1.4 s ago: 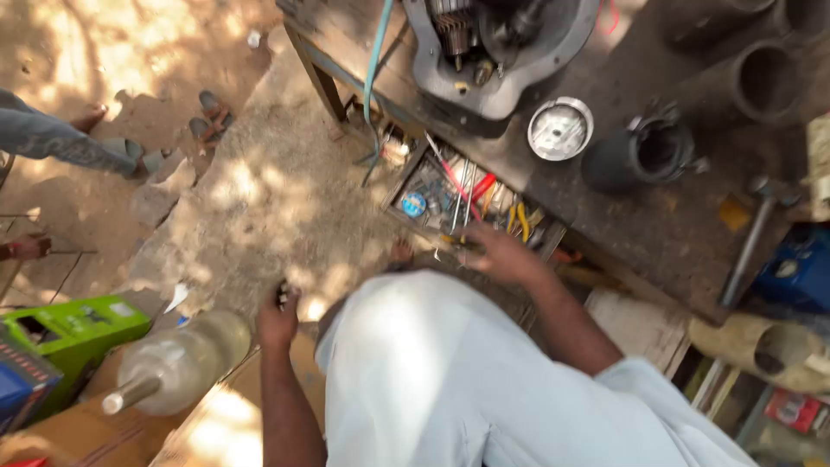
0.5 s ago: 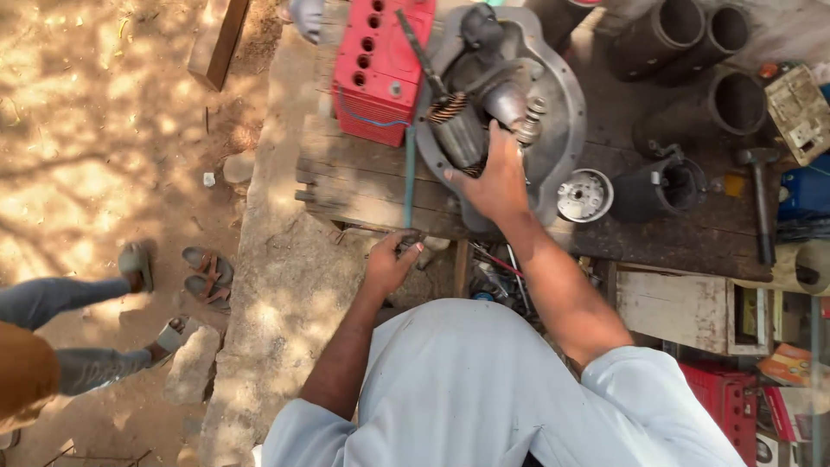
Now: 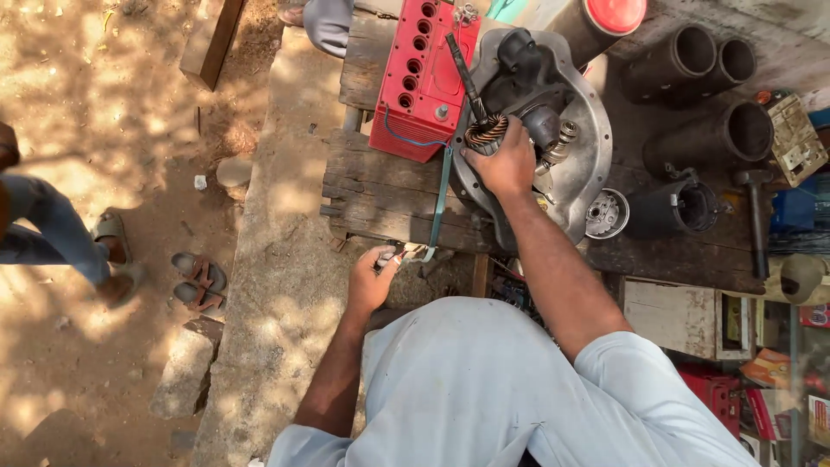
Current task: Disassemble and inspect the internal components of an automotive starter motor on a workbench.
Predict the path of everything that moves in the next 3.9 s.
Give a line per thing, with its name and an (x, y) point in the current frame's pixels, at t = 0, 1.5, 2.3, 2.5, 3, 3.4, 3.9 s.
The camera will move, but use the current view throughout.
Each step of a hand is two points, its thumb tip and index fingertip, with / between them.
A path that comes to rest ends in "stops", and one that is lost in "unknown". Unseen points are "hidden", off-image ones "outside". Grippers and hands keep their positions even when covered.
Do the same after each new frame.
starter motor armature with copper windings: (488, 132) (517, 285) (445, 288) (444, 285) (441, 285) (499, 302) (794, 234)
left hand: (397, 260)/(393, 250) (475, 330)/(462, 258) (380, 288)/(421, 257) (381, 289)/(421, 256) (381, 295)/(417, 262) (431, 276)/(482, 268) (486, 307)/(487, 284)
right hand: (465, 152)/(510, 115) (570, 288)/(536, 264) (480, 345)/(497, 281) (486, 339)/(498, 274) (485, 327)/(488, 271) (502, 365)/(540, 283) (784, 241)/outside

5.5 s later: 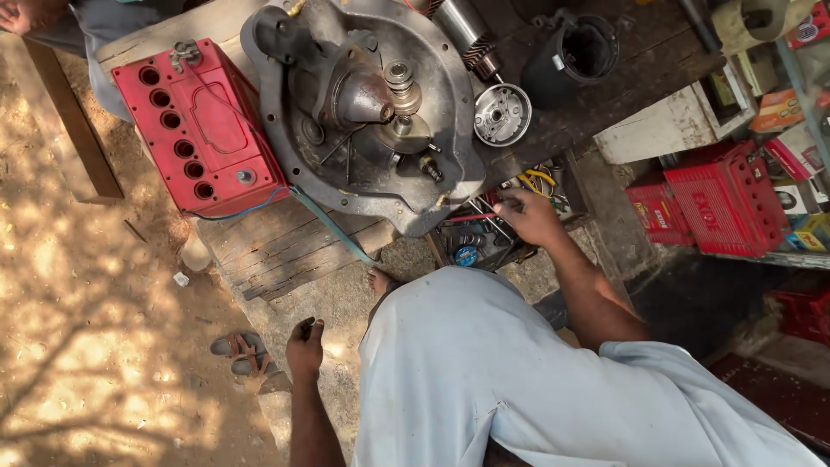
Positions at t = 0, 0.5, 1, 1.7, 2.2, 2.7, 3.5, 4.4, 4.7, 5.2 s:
starter motor armature with copper windings: (463, 26) (463, 26) (463, 26) (459, 4) (517, 31) (578, 187) (325, 311) hidden hidden hidden
round metal starter end cap: (502, 114) (497, 129) (539, 176) (407, 356) (399, 363) (311, 426) outside (271, 389) (243, 406) (252, 391)
left hand: (320, 320)/(313, 320) (339, 337)/(329, 334) (429, 270)/(431, 223) (365, 415)/(366, 342) (365, 418)/(362, 349) outside/(267, 423) outside/(221, 460) (351, 361)/(235, 356) (328, 367)/(181, 404) (330, 358)/(192, 371)
right hand: (494, 208)/(498, 196) (514, 131)/(516, 126) (559, 174)/(541, 174) (452, 33)/outside (493, 56)/outside (640, 148)/(547, 127) (319, 275)/(299, 289) (289, 289)/(254, 306) (274, 289)/(242, 301) (292, 271)/(259, 282)

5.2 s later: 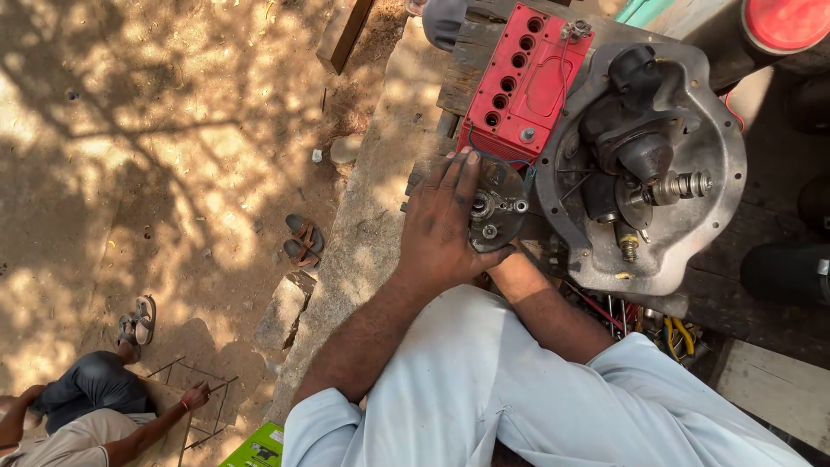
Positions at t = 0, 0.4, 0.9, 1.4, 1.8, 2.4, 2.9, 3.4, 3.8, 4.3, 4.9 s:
round metal starter end cap: (489, 205) (491, 202) (491, 196) (477, 188) (464, 190) (481, 168) (492, 155) (476, 130) (472, 133) (484, 154) (483, 141)
left hand: (514, 248)/(470, 155) (513, 248)/(476, 151) (500, 243)/(478, 135) (486, 253)/(460, 135) (477, 222)/(478, 160) (490, 203)/(492, 159) (491, 192)/(482, 135) (478, 168)/(463, 133) (478, 164)/(463, 139) (477, 198)/(473, 144) (486, 171)/(478, 143)
right hand: (496, 181)/(468, 166) (490, 179)/(461, 165) (511, 211)/(487, 198) (472, 239)/(488, 139) (466, 238)/(472, 142) (469, 218)/(499, 124) (475, 201)/(521, 112) (449, 167)/(515, 95) (441, 166)/(513, 111) (485, 213)/(494, 105) (467, 192)/(504, 100)

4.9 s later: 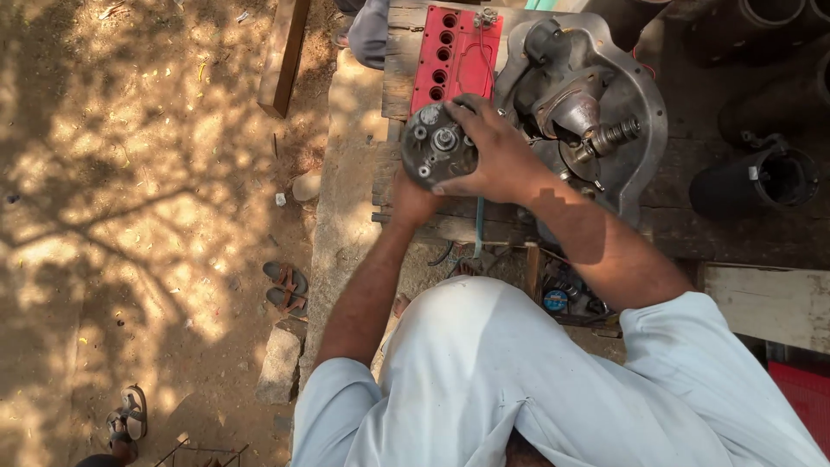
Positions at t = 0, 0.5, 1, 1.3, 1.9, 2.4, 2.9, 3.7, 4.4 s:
right hand: (442, 197)/(450, 103) (433, 197)/(474, 92) stops

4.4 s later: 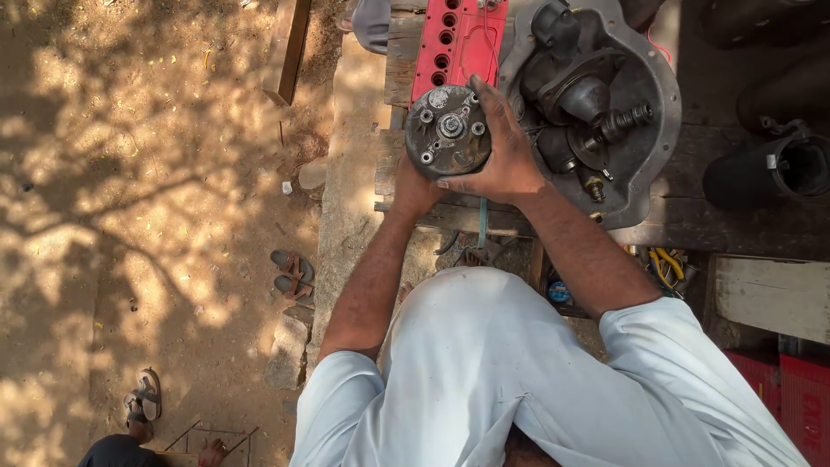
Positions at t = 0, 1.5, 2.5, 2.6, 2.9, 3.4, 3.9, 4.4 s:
left hand: (462, 168)/(442, 130) (460, 166)/(437, 122) (462, 180)/(461, 127) (468, 171)/(447, 118) (453, 182)/(450, 130) (456, 164)/(442, 121) (463, 161)/(439, 123) (472, 169)/(466, 125)
right hand: (442, 186)/(478, 77) (435, 187)/(476, 74) (440, 184)/(484, 80) (444, 181)/(491, 80) (451, 197)/(484, 90) (444, 197)/(478, 92) (450, 194)/(487, 94) (453, 199)/(487, 100)

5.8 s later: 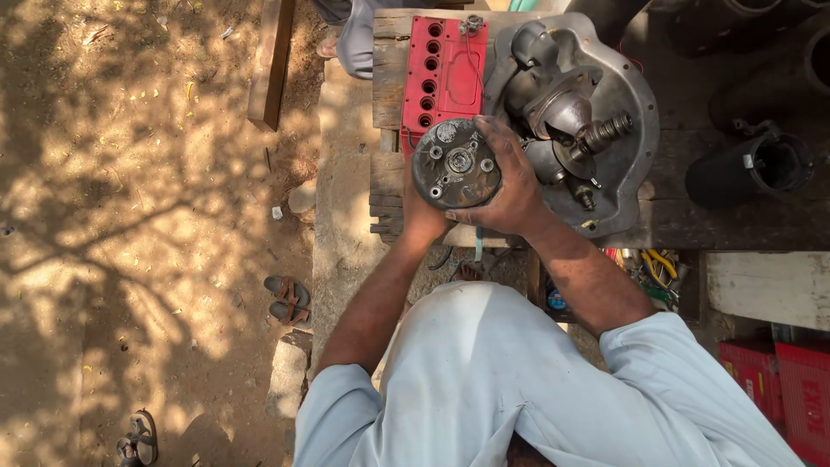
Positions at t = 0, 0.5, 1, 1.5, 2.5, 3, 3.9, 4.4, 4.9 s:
round metal starter end cap: (456, 163) (457, 168) (462, 172) (460, 170) (465, 162) (471, 165) (482, 165) stops
left hand: (465, 184)/(441, 146) (470, 188)/(441, 152) (459, 213)/(455, 154) (458, 209)/(470, 158) (471, 178)/(452, 141) (464, 210)/(469, 165) (483, 197)/(478, 142) (468, 211)/(476, 163) (488, 179)/(466, 142)
right hand: (449, 218)/(480, 123) (451, 226)/(477, 130) (457, 233)/(481, 133) (457, 228)/(482, 127) (456, 216)/(487, 120) (461, 220)/(494, 127) (476, 219)/(504, 127) (474, 225)/(499, 129) (481, 214)/(500, 120)

